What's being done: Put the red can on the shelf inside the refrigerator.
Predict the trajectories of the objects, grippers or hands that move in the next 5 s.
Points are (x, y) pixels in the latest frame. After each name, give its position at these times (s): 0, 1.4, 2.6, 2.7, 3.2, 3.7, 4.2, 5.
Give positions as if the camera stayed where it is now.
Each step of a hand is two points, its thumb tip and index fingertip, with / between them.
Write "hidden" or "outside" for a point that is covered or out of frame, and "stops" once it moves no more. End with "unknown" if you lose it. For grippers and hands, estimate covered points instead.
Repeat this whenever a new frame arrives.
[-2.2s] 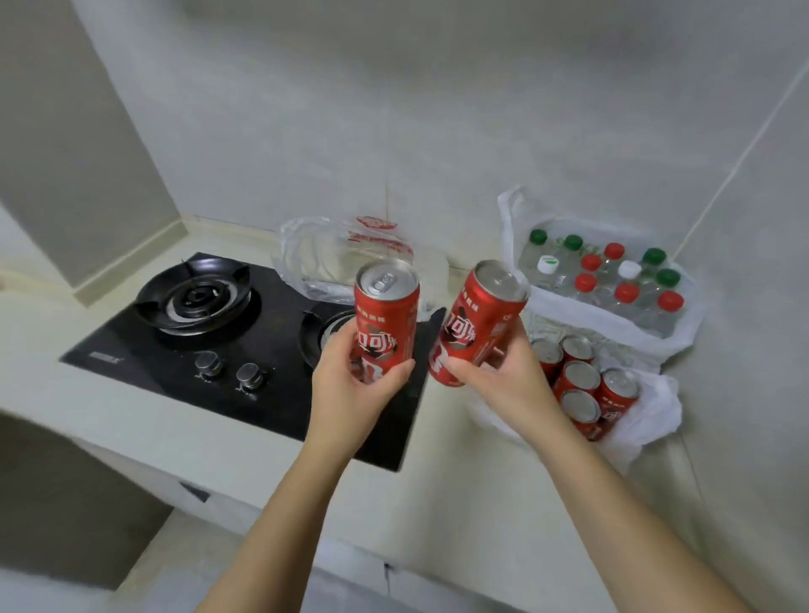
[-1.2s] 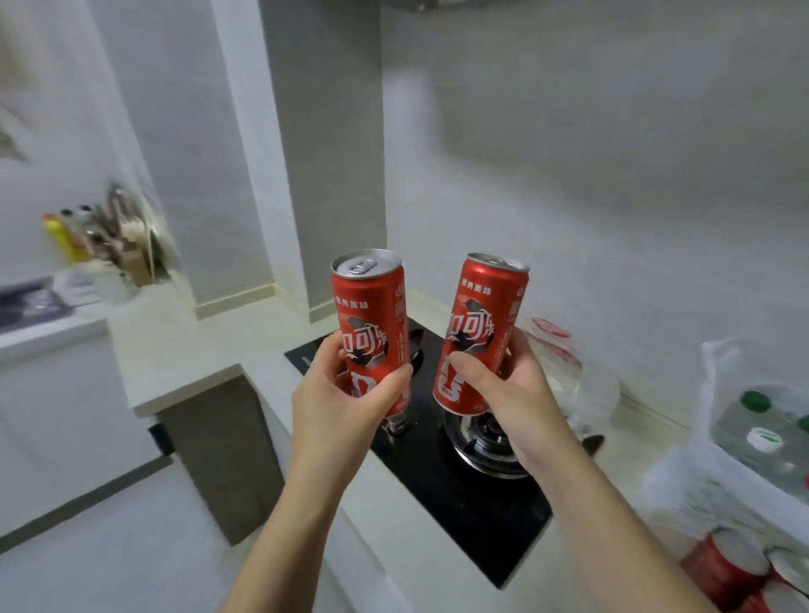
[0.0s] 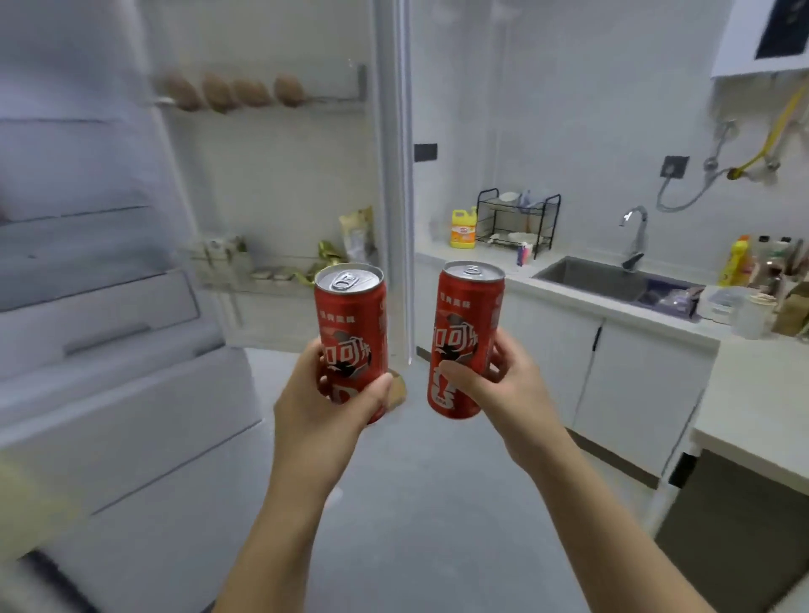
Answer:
red cola can: (353, 341) (15, 387) outside outside outside outside outside outside
red cola can: (464, 340) (187, 324) (5, 195) (5, 191) (16, 169) (25, 169) (27, 170) (9, 163)
left hand: (390, 384)/(359, 341) (113, 392)/outside outside outside outside (19, 190)/outside (15, 199)/outside (9, 190)/outside
right hand: (440, 372)/(457, 329) (182, 364)/(179, 310) (23, 226)/(35, 204) (18, 218)/(29, 197) (11, 185)/(34, 170) (22, 183)/(44, 172) (30, 195)/(46, 177) (15, 190)/(35, 176)

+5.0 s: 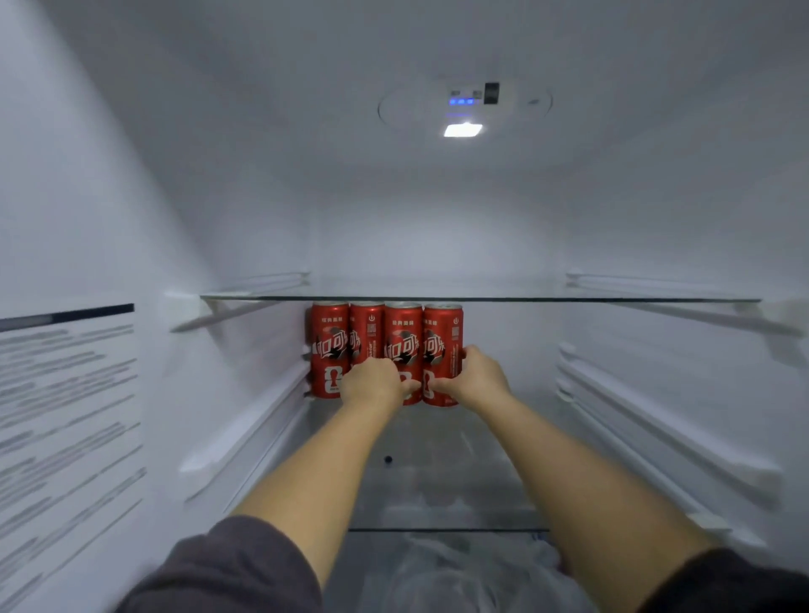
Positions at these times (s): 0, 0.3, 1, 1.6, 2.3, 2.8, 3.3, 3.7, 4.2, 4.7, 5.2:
red cola can: (403, 353) (405, 352) (406, 349) (403, 347) (400, 399) hidden hidden hidden hidden hidden hidden
red cola can: (442, 353) (442, 352) (441, 349) (438, 351) (449, 399) hidden hidden hidden hidden hidden hidden
left hand: (418, 379)/(387, 389) (417, 377)/(391, 384) (416, 381)/(412, 378) (412, 364)/(403, 345) outside/(752, 435) unknown
right hand: (425, 383)/(452, 357) (436, 380)/(459, 353) (440, 380)/(456, 348) (451, 390)/(462, 351) outside unknown

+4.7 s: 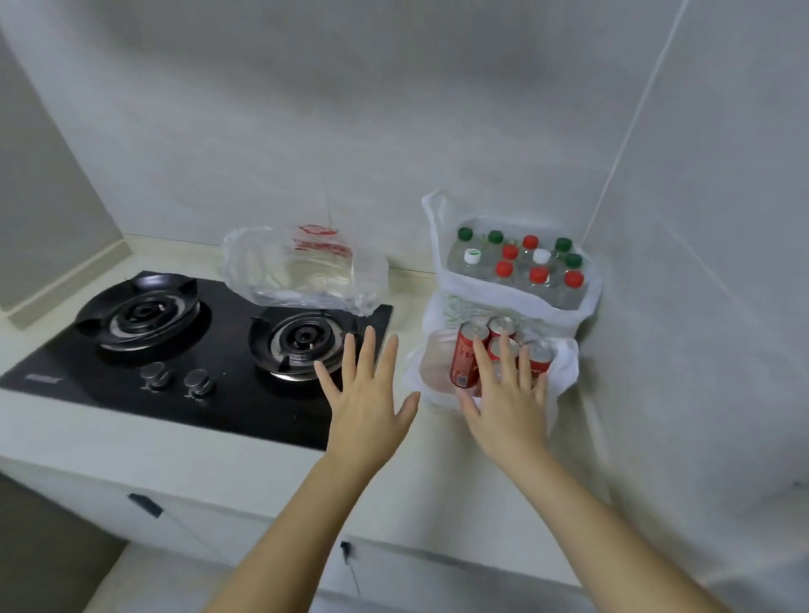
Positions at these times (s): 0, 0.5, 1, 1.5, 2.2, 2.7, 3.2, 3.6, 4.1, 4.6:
red cola can: (468, 355) (468, 355) (473, 347) (456, 311) (373, 431) (374, 437) (372, 442) (371, 442) (366, 263) (385, 181)
red cola can: (497, 383) (497, 383) (496, 383) (495, 345) (413, 417) (421, 428) (424, 429) (425, 431) (438, 255) (475, 182)
left hand: (415, 391)/(389, 334) (464, 359)/(454, 313) (474, 354)/(472, 323) (463, 319)/(455, 282) (383, 438)/(369, 398) (385, 448)/(365, 406) (393, 471)/(359, 428) (393, 463)/(367, 433) (392, 293)/(364, 260) (417, 214)/(388, 180)
right hand: (460, 388)/(481, 337) (487, 379)/(510, 341) (482, 383)/(515, 342) (483, 335)/(517, 289) (404, 418)/(416, 372) (412, 433)/(425, 389) (410, 461)/(423, 422) (413, 463)/(423, 429) (416, 288)/(436, 249) (441, 213)/(471, 168)

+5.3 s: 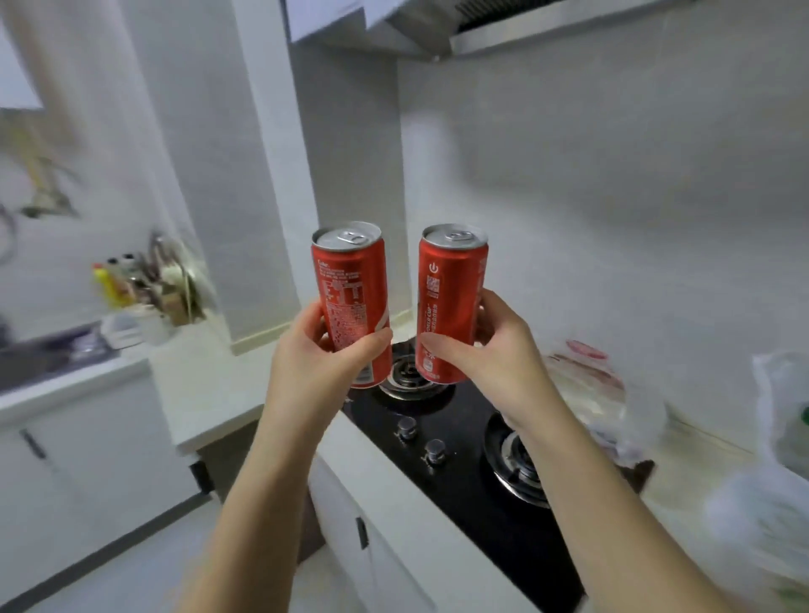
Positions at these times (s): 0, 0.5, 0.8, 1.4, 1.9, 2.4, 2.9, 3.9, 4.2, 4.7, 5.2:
red cola can: (354, 305) outside outside hidden hidden hidden hidden hidden hidden hidden hidden
red cola can: (449, 303) (154, 327) outside hidden hidden hidden hidden hidden hidden hidden hidden
left hand: (392, 336)/(368, 297) (68, 385)/(3, 352) outside unknown
right hand: (418, 335)/(443, 291) (120, 369)/(143, 313) outside unknown

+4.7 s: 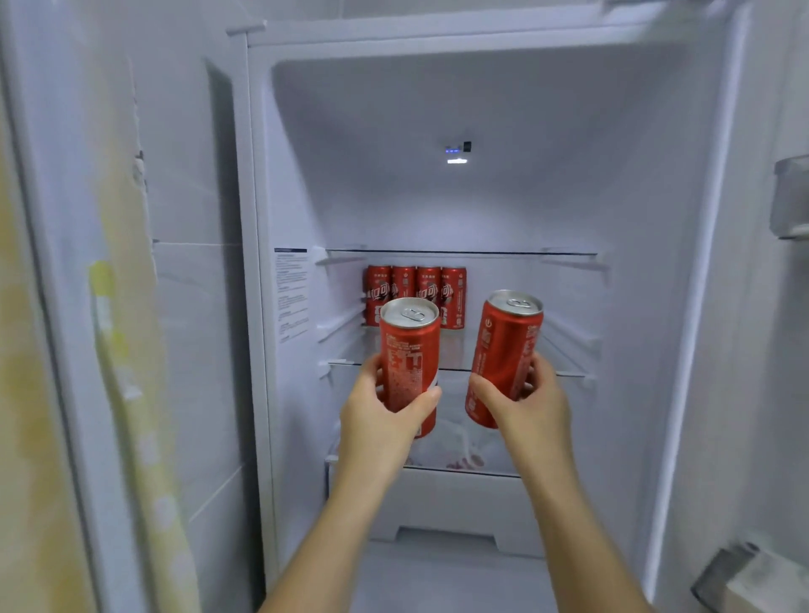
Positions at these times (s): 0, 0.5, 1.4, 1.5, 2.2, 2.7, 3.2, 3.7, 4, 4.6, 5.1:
red cola can: (410, 367) (449, 305) (455, 314) (456, 315) (470, 300) (470, 297) (474, 297) (474, 295) stops
red cola can: (503, 359) (503, 314) (500, 319) (501, 319) (499, 304) (500, 302) (503, 300) (505, 300) (502, 300) stops
left hand: (438, 389)/(405, 350) (471, 329)/(446, 299) (477, 322)/(455, 305) (472, 331)/(447, 305) (479, 316)/(457, 304) (478, 312)/(468, 310) (471, 321)/(471, 309) (473, 322)/(477, 309) (475, 315)/(487, 295) (469, 324)/(486, 292) (479, 319)/(481, 284)
right hand: (470, 374)/(504, 341) (480, 328)/(506, 309) (484, 330)/(504, 311) (486, 344)/(501, 318) (483, 325)/(500, 313) (495, 323)/(504, 313) (498, 323)/(507, 312) (489, 326)/(509, 309) (505, 318)/(511, 303) (498, 316)/(504, 295) (505, 337)/(501, 298)

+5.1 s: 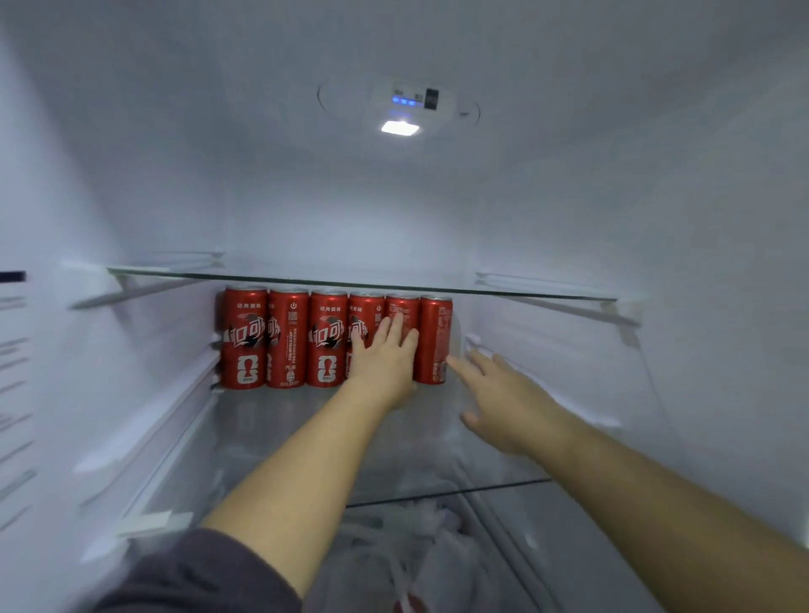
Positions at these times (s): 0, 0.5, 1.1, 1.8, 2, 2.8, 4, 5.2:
red cola can: (402, 336) (441, 381) hidden hidden hidden hidden hidden hidden
left hand: (410, 375)/(410, 321) (701, 531)/(612, 388) unknown
right hand: (458, 408)/(447, 347) outside unknown

